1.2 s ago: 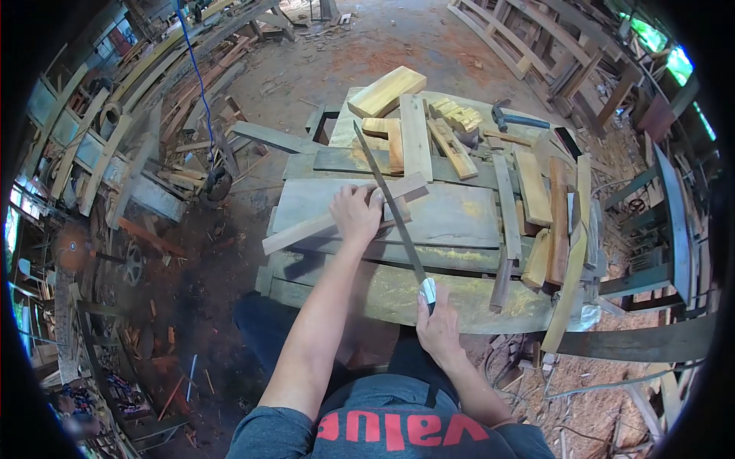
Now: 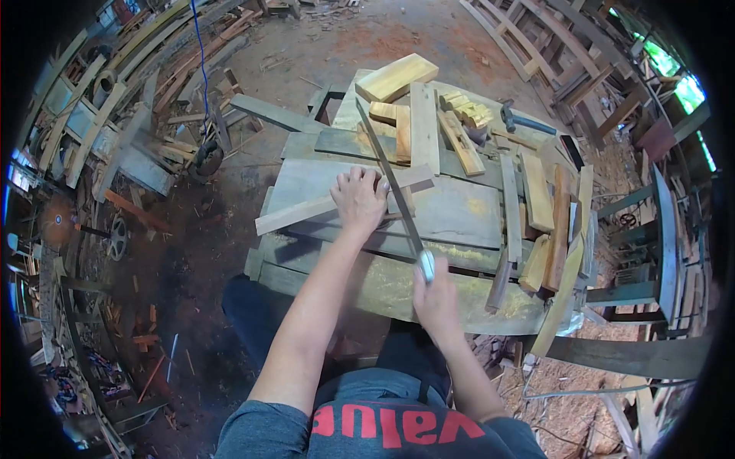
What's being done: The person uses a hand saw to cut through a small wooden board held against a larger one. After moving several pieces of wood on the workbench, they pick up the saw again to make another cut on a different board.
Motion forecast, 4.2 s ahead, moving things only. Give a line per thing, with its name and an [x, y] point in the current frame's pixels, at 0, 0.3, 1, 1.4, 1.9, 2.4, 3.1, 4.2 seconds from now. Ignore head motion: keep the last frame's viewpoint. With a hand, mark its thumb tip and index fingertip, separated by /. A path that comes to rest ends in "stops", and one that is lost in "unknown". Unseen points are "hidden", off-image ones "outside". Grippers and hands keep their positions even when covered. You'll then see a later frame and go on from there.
hand saw with long dark blade: [399, 195] [401, 202] [388, 170] [390, 172] [395, 182] [404, 204] [393, 174] [402, 197]
right hand: [418, 272]/[430, 266] [422, 283]/[435, 278] [408, 234]/[422, 228] [405, 242]/[421, 237] [412, 255]/[427, 248] [423, 281]/[436, 274] [408, 241]/[423, 234] [420, 271]/[435, 267]

